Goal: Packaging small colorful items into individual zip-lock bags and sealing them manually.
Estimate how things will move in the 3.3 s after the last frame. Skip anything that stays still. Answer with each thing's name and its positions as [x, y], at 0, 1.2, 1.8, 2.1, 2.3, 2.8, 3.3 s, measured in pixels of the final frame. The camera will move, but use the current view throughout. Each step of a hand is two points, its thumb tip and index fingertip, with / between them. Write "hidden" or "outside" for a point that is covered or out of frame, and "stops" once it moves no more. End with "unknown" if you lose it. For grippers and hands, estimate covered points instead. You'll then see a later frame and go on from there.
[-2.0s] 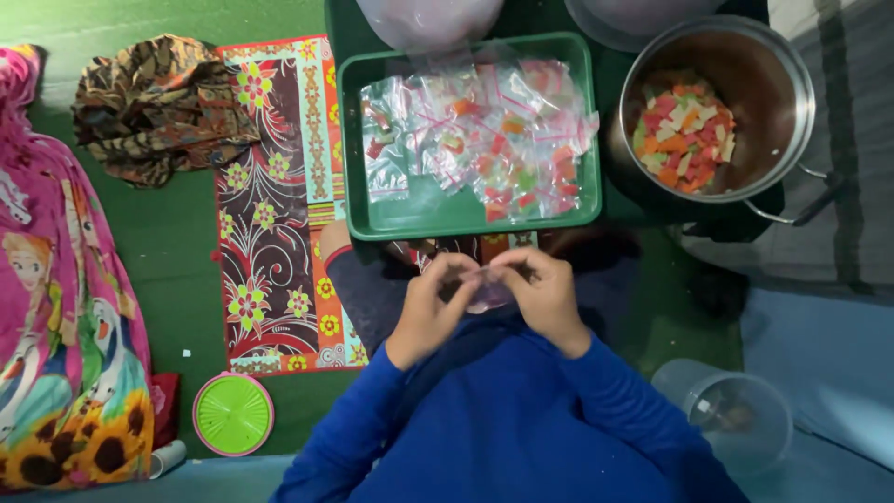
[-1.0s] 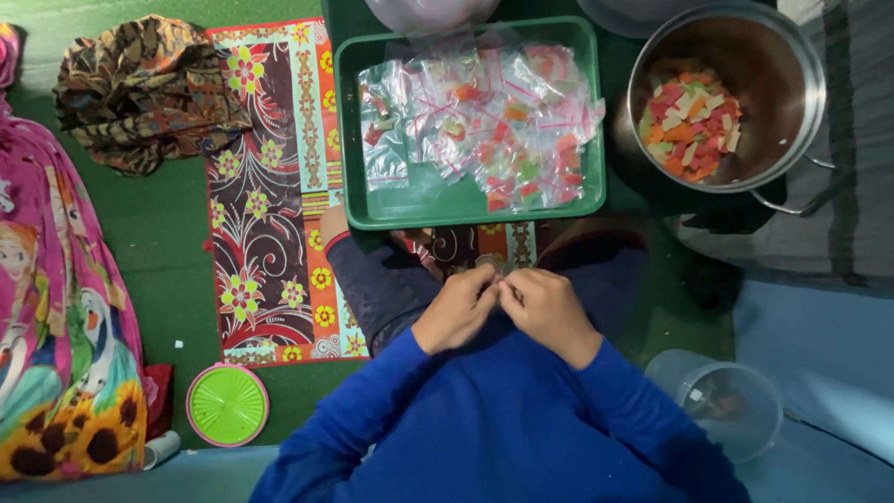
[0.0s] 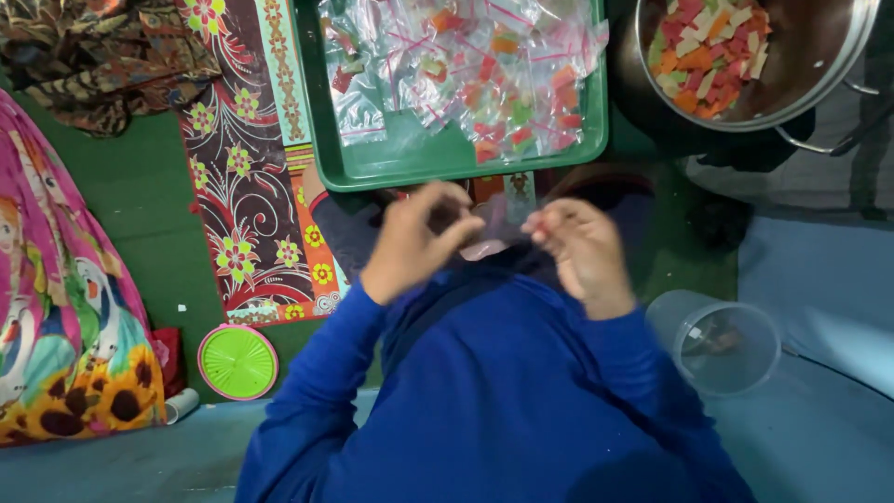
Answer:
small zip-lock bag of colorful pieces: [358, 108] [360, 107] [474, 253] [492, 248] [494, 247] [489, 246] [481, 229]
left hand: [483, 226]/[469, 205] [363, 137]/[360, 148] [466, 235]/[467, 220] [488, 251]/[488, 243] [488, 248]/[487, 247] [488, 254]/[485, 260] [480, 236]/[473, 247]
right hand: [548, 216]/[548, 208] outside [477, 247]/[479, 211] [506, 243]/[506, 237] [501, 231]/[505, 220] [492, 244]/[490, 246] [488, 237]/[492, 242]

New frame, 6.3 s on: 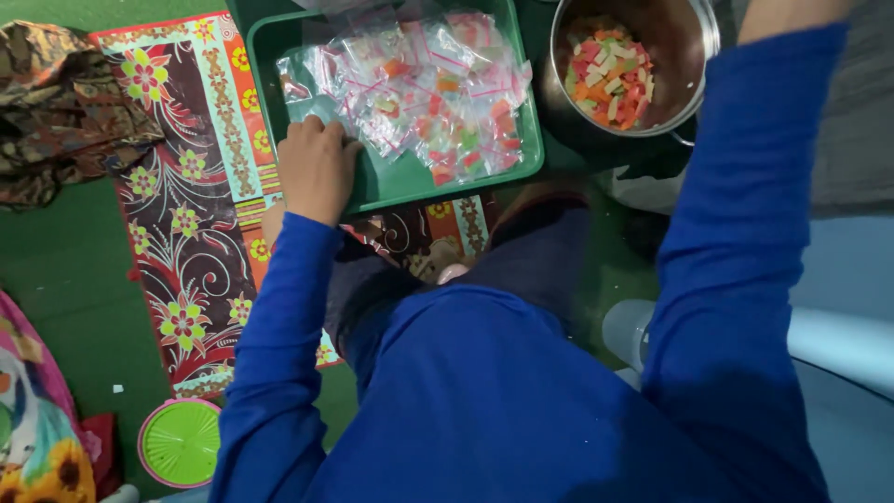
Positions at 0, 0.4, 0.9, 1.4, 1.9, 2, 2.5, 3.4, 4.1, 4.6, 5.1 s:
small zip-lock bag of colorful pieces: [319, 115] [317, 115] [310, 116] [310, 117] [435, 243] [434, 242] [443, 259] [464, 265] [660, 44] hidden hidden
small zip-lock bag of colorful pieces: [299, 78] [299, 78] [299, 78] [299, 78] [299, 78] [299, 78] [299, 78] [299, 78] [299, 78] [328, 130] [356, 180]
left hand: [356, 150]/[337, 143] [361, 150]/[337, 146] [331, 142]/[334, 142] [331, 146]/[329, 155] [424, 231]/[421, 207] [432, 243]/[434, 226] [446, 271]/[440, 267] [449, 276]/[441, 257] [333, 118]/[311, 81] [307, 109]/[308, 115] [366, 166]/[369, 164]

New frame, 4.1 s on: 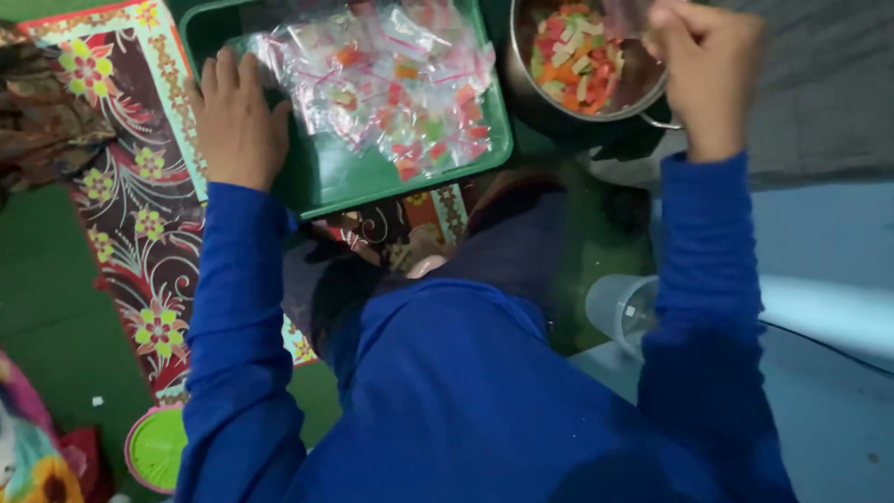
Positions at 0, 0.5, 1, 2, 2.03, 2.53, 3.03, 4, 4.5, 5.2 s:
small zip-lock bag of colorful pieces: [249, 53] [279, 119] [308, 182] [403, 245] [406, 242] [419, 255] [410, 248] [621, 45] hidden hidden
small zip-lock bag of colorful pieces: hidden hidden hidden hidden hidden hidden hidden [303, 112] [294, 131] [367, 194]
left hand: [285, 111]/[255, 72] [256, 103]/[258, 110] [320, 165]/[324, 162] [408, 246]/[404, 243] [410, 247]/[404, 245] [422, 257]/[422, 265] [411, 260]/[404, 249] [299, 127]/[278, 100] [273, 138]/[274, 136] [387, 205]/[378, 202]

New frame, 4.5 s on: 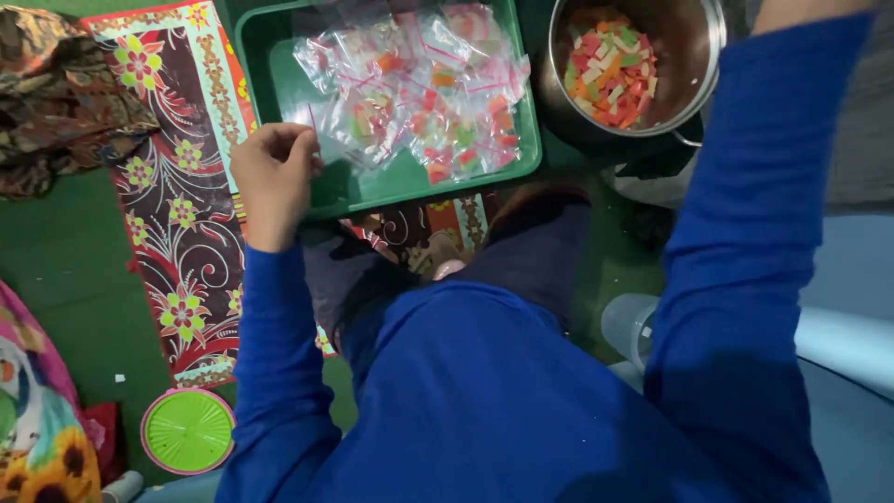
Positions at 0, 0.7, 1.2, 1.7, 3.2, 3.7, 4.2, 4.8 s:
small zip-lock bag of colorful pieces: [332, 131] [398, 196] [452, 252] [461, 258] hidden hidden hidden hidden
small zip-lock bag of colorful pieces: hidden [352, 158] [352, 158] [352, 158] [348, 168] [454, 214] [447, 232] [451, 242]
left hand: [313, 137]/[313, 135] [415, 208]/[408, 204] [445, 240]/[445, 247] [457, 266]/[454, 246] [342, 173]/[329, 167] [439, 235]/[436, 226] [461, 270]/[451, 263] [444, 263]/[445, 252]

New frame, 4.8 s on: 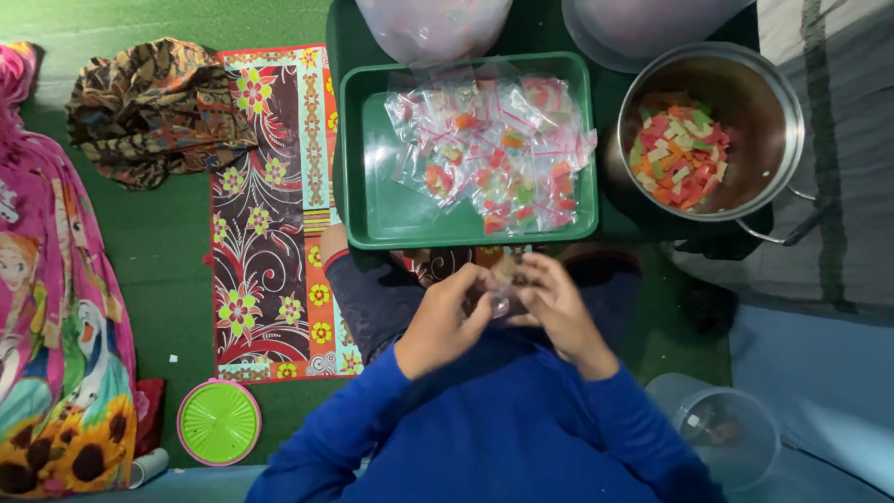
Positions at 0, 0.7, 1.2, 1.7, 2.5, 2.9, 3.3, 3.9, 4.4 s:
small zip-lock bag of colorful pieces: [500, 279] [732, 145] [734, 110] hidden hidden hidden hidden hidden hidden
small zip-lock bag of colorful pieces: [420, 170] [420, 170] [420, 170] [420, 170] [417, 168] [401, 191] [474, 288] [482, 292] [481, 289]
left hand: [491, 299]/[493, 289] [491, 298]/[486, 284] [472, 307]/[467, 295] [468, 287]/[463, 275] [403, 176]/[394, 170] [389, 197]/[383, 193] [465, 286]/[466, 281] [485, 314]/[481, 309] [477, 304]/[476, 293]
right hand: [519, 290]/[526, 258] [798, 176]/[812, 161] [819, 84]/[832, 100] unknown

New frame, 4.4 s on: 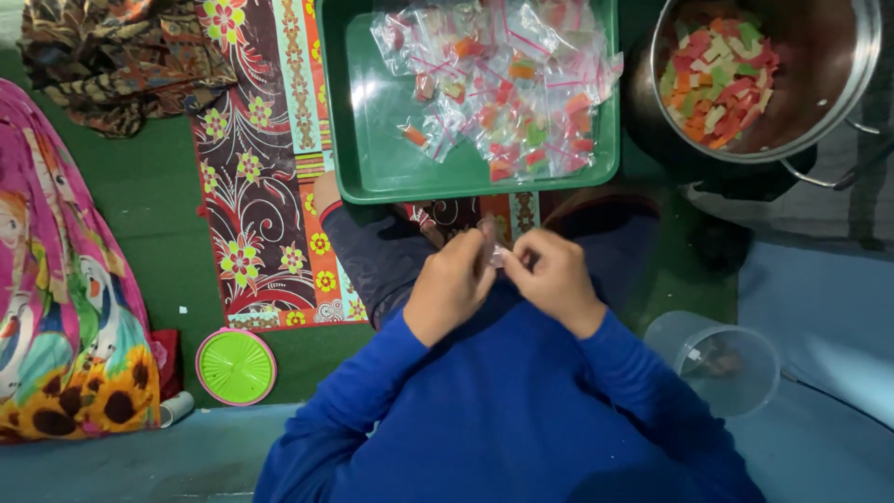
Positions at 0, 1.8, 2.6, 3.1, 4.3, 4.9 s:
small zip-lock bag of colorful pieces: [427, 136] [416, 143] [505, 252] [500, 240] [516, 249] [721, 133]
left hand: [488, 261]/[488, 249] [408, 150]/[403, 141] [494, 260]/[501, 244] [502, 269]/[496, 265] [502, 261]/[504, 248] [464, 142]/[452, 126]
right hand: [509, 253]/[520, 257] [724, 32]/outside [502, 256]/[501, 252] [500, 261]/[505, 252] [531, 259]/[526, 225] [743, 190]/[741, 162]

